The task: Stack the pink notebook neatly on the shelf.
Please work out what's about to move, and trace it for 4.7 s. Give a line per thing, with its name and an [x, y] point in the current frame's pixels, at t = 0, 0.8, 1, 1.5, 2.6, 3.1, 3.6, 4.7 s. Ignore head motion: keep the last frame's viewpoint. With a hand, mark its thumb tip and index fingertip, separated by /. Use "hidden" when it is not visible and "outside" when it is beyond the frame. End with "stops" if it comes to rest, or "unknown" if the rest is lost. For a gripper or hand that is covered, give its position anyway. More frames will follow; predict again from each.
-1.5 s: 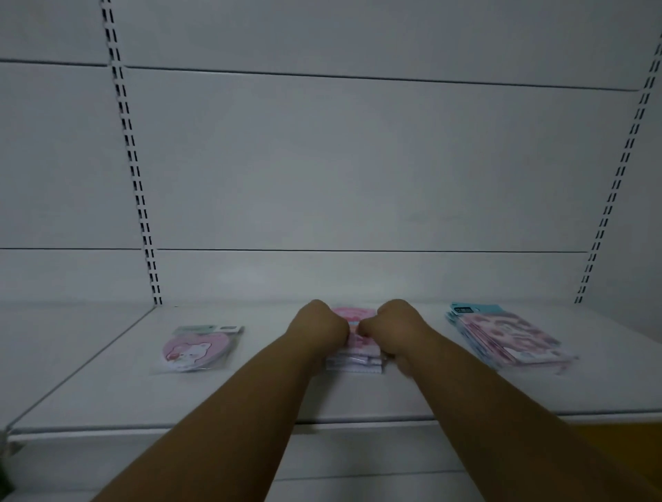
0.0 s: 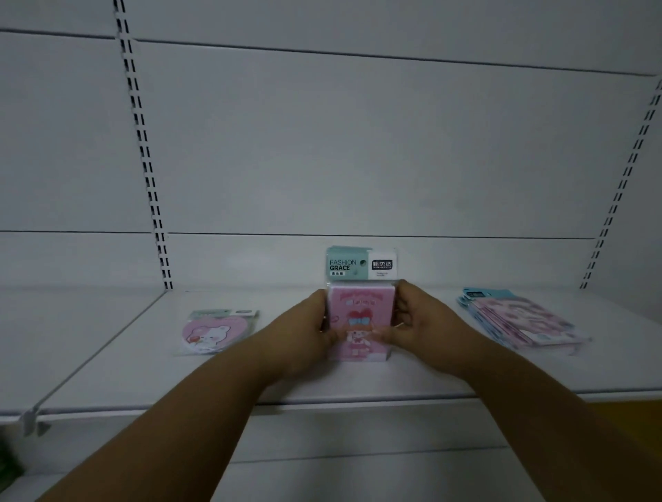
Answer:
left hand: [345, 326]/[350, 300] [342, 320]/[341, 312] [341, 318]/[334, 327] [338, 315]/[320, 333] [331, 333]/[326, 340] [333, 296]/[323, 317] [344, 302]/[326, 317] [360, 302]/[363, 282]
right hand: [370, 332]/[371, 294] [371, 312]/[370, 320] [371, 311]/[375, 326] [383, 319]/[398, 343] [392, 332]/[397, 342] [382, 304]/[397, 330] [375, 292]/[387, 329] [363, 305]/[365, 287]

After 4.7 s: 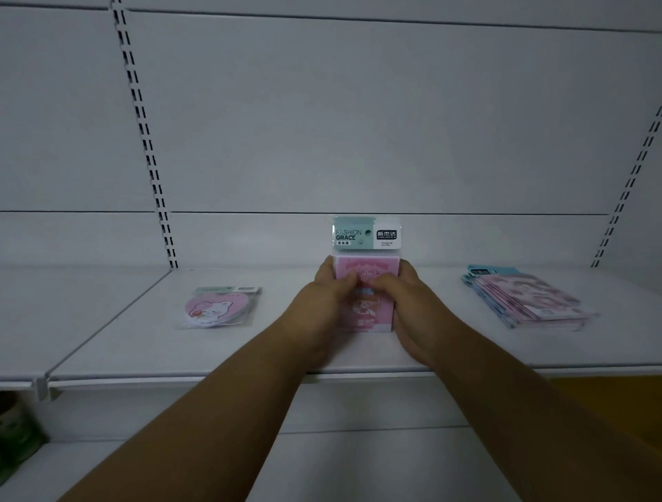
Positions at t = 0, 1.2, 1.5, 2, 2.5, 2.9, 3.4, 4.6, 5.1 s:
stack of pink notebooks with cartoon girl: [366, 283] [366, 287] [363, 272] [363, 298] [363, 299] [362, 300] [358, 300] [360, 299] [363, 295]
left hand: [359, 277]/[363, 258] [353, 308]/[350, 283] [353, 278]/[344, 280] [350, 279]/[331, 298] [341, 319]/[325, 320] [344, 319]/[325, 323] [339, 308]/[327, 314] [339, 302]/[326, 310] [331, 277]/[331, 297]
right hand: [363, 280]/[365, 263] [374, 306]/[374, 279] [374, 270]/[375, 276] [372, 275]/[391, 304] [384, 324]/[395, 329] [384, 322]/[399, 328] [386, 313]/[400, 323] [388, 306]/[400, 317] [385, 279]/[393, 306]

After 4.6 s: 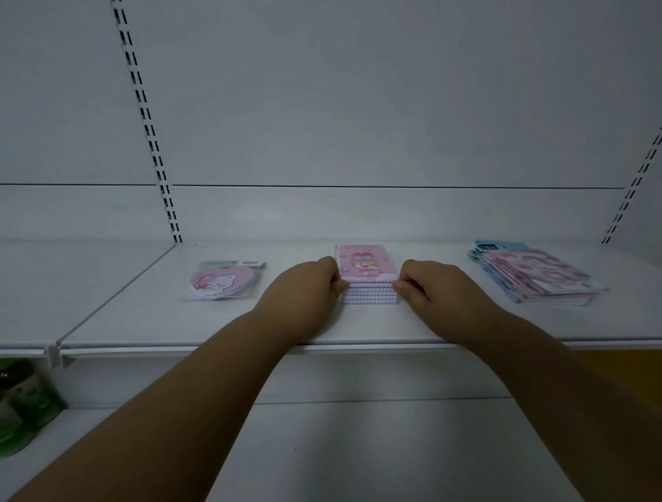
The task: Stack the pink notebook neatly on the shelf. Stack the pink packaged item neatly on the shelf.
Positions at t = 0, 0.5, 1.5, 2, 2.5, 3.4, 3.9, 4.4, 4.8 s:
stack of pink unicorn packs with blue headers: [538, 272] [538, 272] [538, 272] [575, 269] [593, 244] [559, 250] [554, 249] [542, 273] [559, 274]
left hand: [344, 275]/[331, 284] [337, 251]/[337, 271] [432, 225]/[419, 237] [530, 260]/[496, 263] [527, 238]/[517, 232] [499, 276]/[486, 256] [494, 263]/[478, 267] [477, 261]/[449, 270] [484, 291]/[464, 297]
right hand: [394, 280]/[406, 291] [391, 254]/[398, 281] [514, 236]/[503, 253] [545, 260]/[551, 267] [532, 228]/[534, 223] [531, 275]/[518, 255] [527, 255]/[531, 272] [526, 258]/[536, 282] [541, 291]/[566, 304]

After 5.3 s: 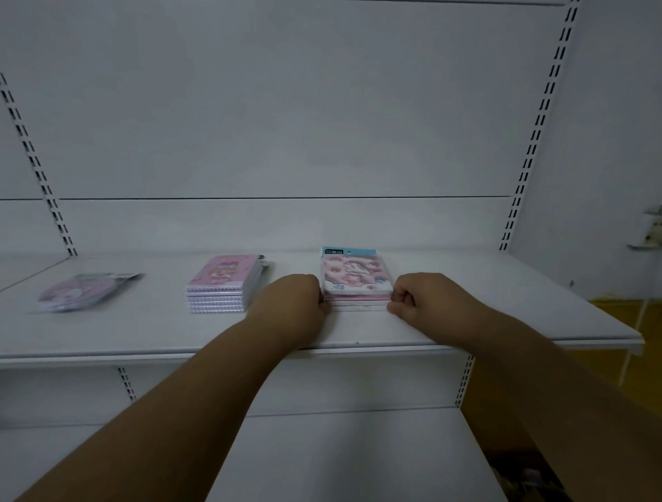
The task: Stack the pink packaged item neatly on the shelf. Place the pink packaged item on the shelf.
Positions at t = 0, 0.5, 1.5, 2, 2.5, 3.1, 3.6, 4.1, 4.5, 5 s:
left hand: [327, 295]/[314, 302] [327, 293]/[312, 304] [315, 283]/[308, 298] [320, 266]/[313, 267] [321, 266]/[317, 261] [340, 291]/[314, 306] [327, 294]/[318, 302] [323, 294]/[315, 294] [205, 288]/[198, 292] [19, 295]/[16, 284]
right hand: [386, 300]/[397, 304] [389, 305]/[399, 308] [391, 282]/[400, 298] [379, 259]/[389, 277] [382, 260]/[392, 278] [378, 270]/[397, 301] [386, 296]/[398, 303] [395, 284]/[403, 288] [202, 238]/[214, 222] [44, 281]/[72, 267]

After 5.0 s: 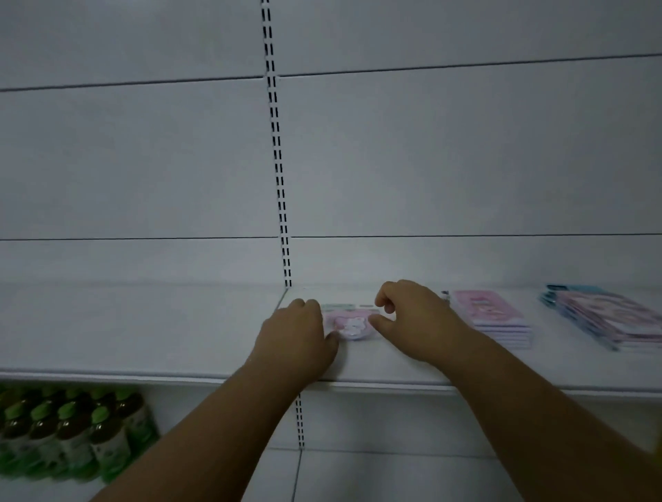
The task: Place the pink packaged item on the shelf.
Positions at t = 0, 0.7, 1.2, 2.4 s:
left hand: [341, 325]/[322, 315] [332, 326]/[319, 333] [328, 336]/[322, 318] [329, 336]/[320, 331]
right hand: [366, 313]/[374, 301] [369, 338]/[390, 344] [371, 340]/[382, 332] [389, 342]/[391, 339]

